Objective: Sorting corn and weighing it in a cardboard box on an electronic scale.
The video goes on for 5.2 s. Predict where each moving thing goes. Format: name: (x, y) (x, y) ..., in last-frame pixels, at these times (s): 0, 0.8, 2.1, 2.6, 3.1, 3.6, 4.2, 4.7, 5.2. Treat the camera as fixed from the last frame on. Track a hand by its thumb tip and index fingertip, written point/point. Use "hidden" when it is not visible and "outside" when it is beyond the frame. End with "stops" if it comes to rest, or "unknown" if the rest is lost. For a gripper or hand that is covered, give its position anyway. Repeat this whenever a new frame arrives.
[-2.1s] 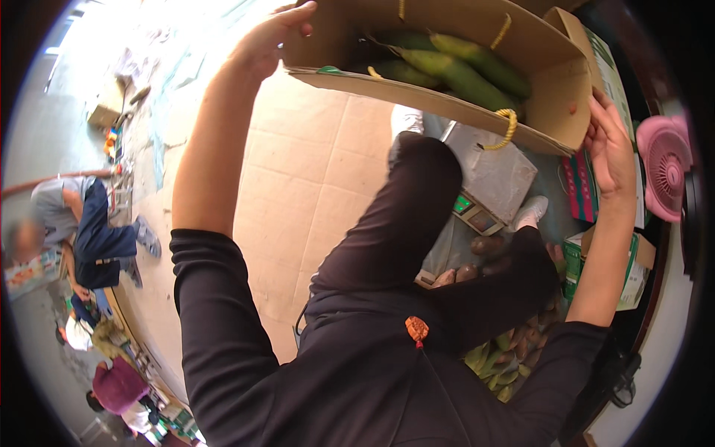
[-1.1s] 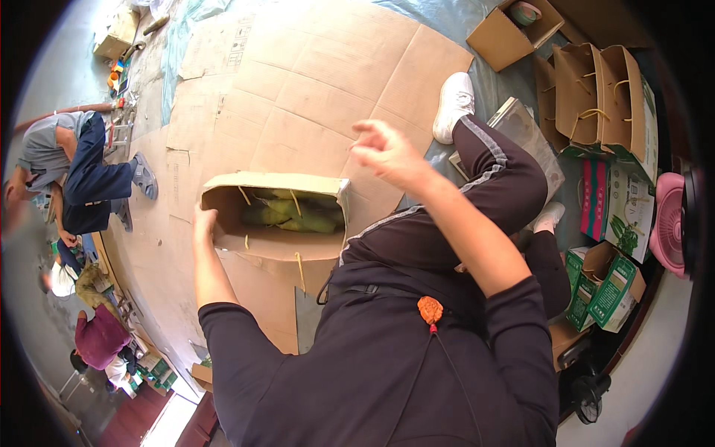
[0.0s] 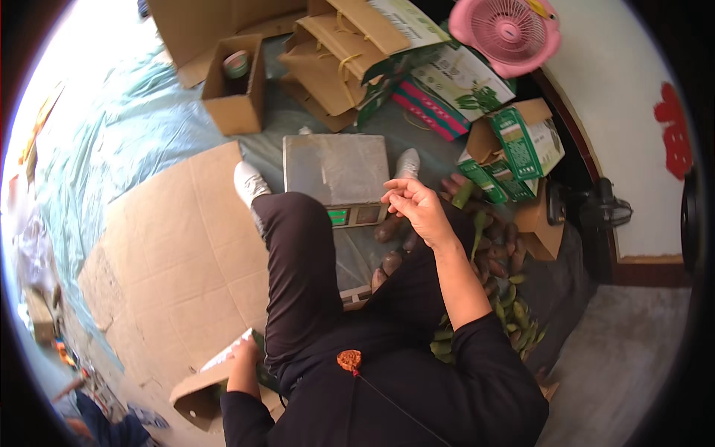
cardboard gift box with green radishes: (218, 382) (267, 385) stops
cardboard gift box with yellow handles: (525, 140) (525, 140) (526, 149) (519, 151) (529, 168) (419, 116) (337, 160) (355, 172) (376, 166)
left hand: (260, 358)/(248, 338) (218, 217)/(216, 204) (313, 191)/(317, 175) (311, 189)/(315, 175) (308, 191)/(310, 178) (307, 182)/(312, 167) (329, 201)/(302, 154) (309, 193)/(312, 186) (332, 184)/(338, 174)
right hand: (391, 196)/(385, 187) (460, 167)/(460, 161) (510, 172)/(517, 164) (534, 173)/(545, 167) (571, 208)/(573, 201) (514, 153)/(511, 137) (409, 184)/(409, 186) (444, 164)/(443, 148) (463, 310)/(466, 303)

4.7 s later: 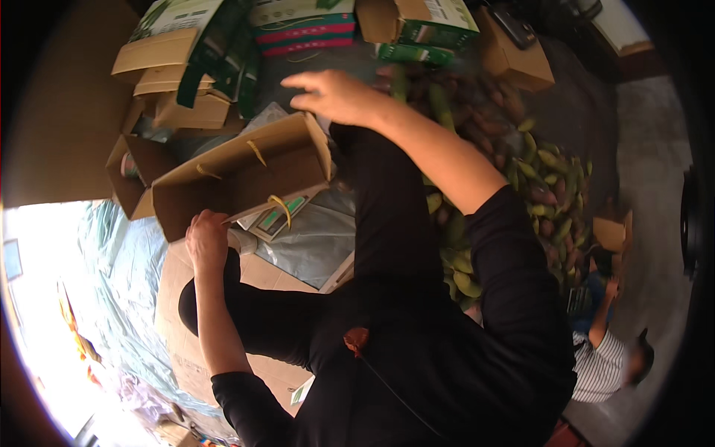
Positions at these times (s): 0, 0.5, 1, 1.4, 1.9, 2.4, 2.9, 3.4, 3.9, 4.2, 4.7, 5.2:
cardboard gift box with yellow handles: (244, 179) (255, 157) (248, 164) (249, 161) (248, 160) (232, 167) (240, 165) (251, 161) (251, 160) (244, 159) (237, 162) (234, 167)
small green radish: hidden hidden hidden (471, 283) (505, 193) (237, 119) (236, 187) hidden hidden hidden hidden hidden
thick green radish: hidden hidden hidden hidden hidden hidden hidden hidden (444, 259) (453, 257) (473, 164) (243, 142)
left hand: (227, 226)/(225, 219) (238, 203)/(235, 190) (225, 220)/(215, 197) (230, 216)/(225, 209) (232, 217)/(228, 210) (232, 217)/(231, 214) (229, 216)/(230, 212) (228, 214)/(222, 205) (230, 217)/(223, 210) (233, 218)/(228, 212) (232, 217)/(235, 210) (231, 216)/(235, 211)
right hand: (300, 104)/(291, 86) (478, 204)/(478, 194) (451, 274)/(453, 264) (475, 262)/(471, 269) (524, 179)/(519, 193) (248, 34)/(246, 62) (241, 145)/(241, 138) (464, 192)/(464, 185) (449, 271)/(451, 247) (453, 265)/(450, 246) (477, 191)/(484, 165) (272, 136)/(248, 119)

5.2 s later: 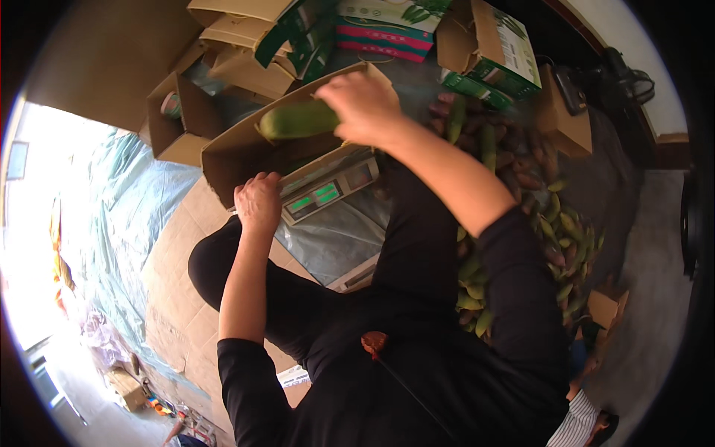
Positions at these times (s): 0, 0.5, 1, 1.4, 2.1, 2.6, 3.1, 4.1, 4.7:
cardboard gift box with yellow handles: (296, 140) (297, 138) (301, 137) (304, 135) (302, 133) (305, 134) (304, 133) (298, 135) (328, 128)
thick green radish: (302, 120) (294, 146) (294, 146) (294, 146) (294, 146) (294, 146) hidden hidden hidden
long green radish: (491, 242) (491, 242) (491, 242) (490, 241) (504, 204) (414, 81) (364, 126) stops
green radish with thin root: hidden hidden hidden hidden hidden hidden hidden (436, 294) (508, 283)
left hand: (271, 188)/(276, 184) (266, 188)/(264, 180) (267, 185)/(262, 177) (264, 187)/(260, 179) (273, 187)/(271, 184) (273, 186)/(272, 182) (267, 186)/(264, 179) (261, 184)/(254, 173) (268, 185)/(264, 176)
right hand: (343, 122)/(326, 99) (367, 122)/(367, 95) (491, 236)/(496, 225) (473, 246)/(482, 228) (500, 212)/(513, 200) (448, 86)/(454, 77) (450, 123)/(457, 105) (455, 292)/(461, 284) (502, 269)/(501, 269)

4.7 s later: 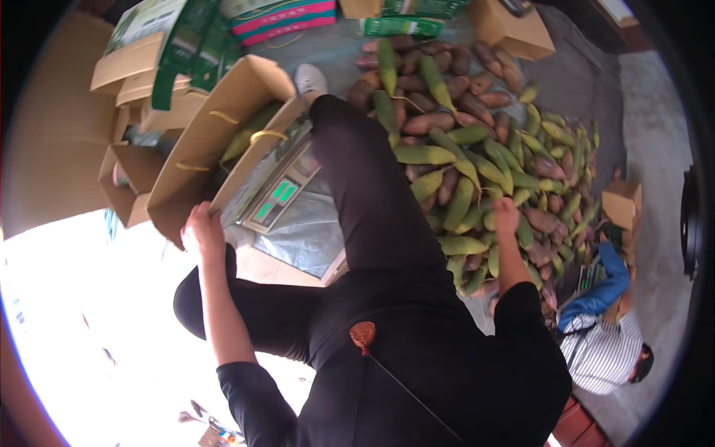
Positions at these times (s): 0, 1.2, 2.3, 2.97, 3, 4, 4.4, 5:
cardboard gift box with yellow handles: (227, 151) (206, 170) stops
green radish with thin root: (489, 206) (203, 189) (203, 189) (203, 189) (203, 189) hidden hidden hidden
green radish with thin root: hidden hidden (473, 195) (492, 166) (490, 158) (192, 191) stops
right hand: (475, 196)/(474, 196) (368, 91)/(364, 83) (483, 211)/(485, 203) (515, 149)/(510, 146) (514, 141)/(509, 137) (256, 73)/(245, 69) (468, 121)/(464, 118) (474, 213)/(472, 212)

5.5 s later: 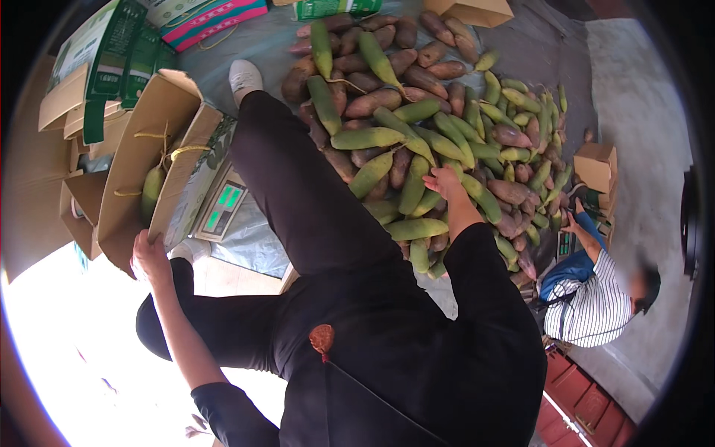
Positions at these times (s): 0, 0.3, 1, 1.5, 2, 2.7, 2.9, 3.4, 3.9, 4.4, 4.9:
cardboard gift box with yellow handles: (159, 170) (162, 163) (155, 173) (145, 184) (146, 185) (146, 182) (149, 176) (156, 172) (154, 171) (157, 169) (157, 164)
large tapered green radish: (403, 133) (416, 136) (402, 69) (259, 21) (283, 8) (176, 56) (172, 67) (411, 116) stops
left hand: (158, 234)/(152, 233) (164, 230)/(158, 228) (164, 230)/(158, 224) (158, 229)/(144, 225) (155, 227)/(146, 226) (151, 229)/(144, 229) (151, 227)/(145, 227) (146, 228)/(141, 228) (144, 231)/(140, 230) stops
right hand: (435, 169)/(446, 165) (450, 158)/(450, 160) (428, 37)/(429, 27) outside unknown

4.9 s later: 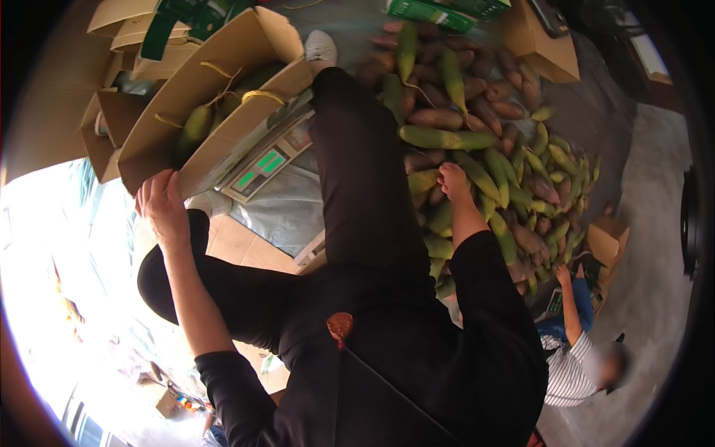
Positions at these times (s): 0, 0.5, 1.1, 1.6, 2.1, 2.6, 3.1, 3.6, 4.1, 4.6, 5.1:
cardboard gift box with yellow handles: (214, 106) (206, 112) (196, 121) (186, 124) (182, 130) (180, 130) (205, 115) (136, 150) (130, 292) (259, 358) (254, 356)
plump pale green radish: (422, 181) (429, 177) (434, 164) (436, 103) (190, 61) (218, 136) (218, 136) hidden hidden hidden hidden
left hand: (174, 176)/(170, 172) (181, 174)/(175, 173) (180, 173)/(173, 172) (177, 175)/(171, 174) (168, 179)/(164, 178) (142, 188)/(135, 183) (161, 176)/(159, 189) (123, 215)/(125, 212) (151, 345)/(155, 342) (252, 383)/(252, 386) (242, 298)/(231, 294)
right hand: (439, 166)/(441, 163) (443, 166)/(445, 166) (450, 152)/(445, 156) (479, 92)/(472, 95) outside (306, 14)/(318, 16) (299, 49)/(328, 49) (199, 21)/(220, 16) (121, 226)/(128, 212) (242, 322)/(243, 311) (152, 284)/(155, 277)

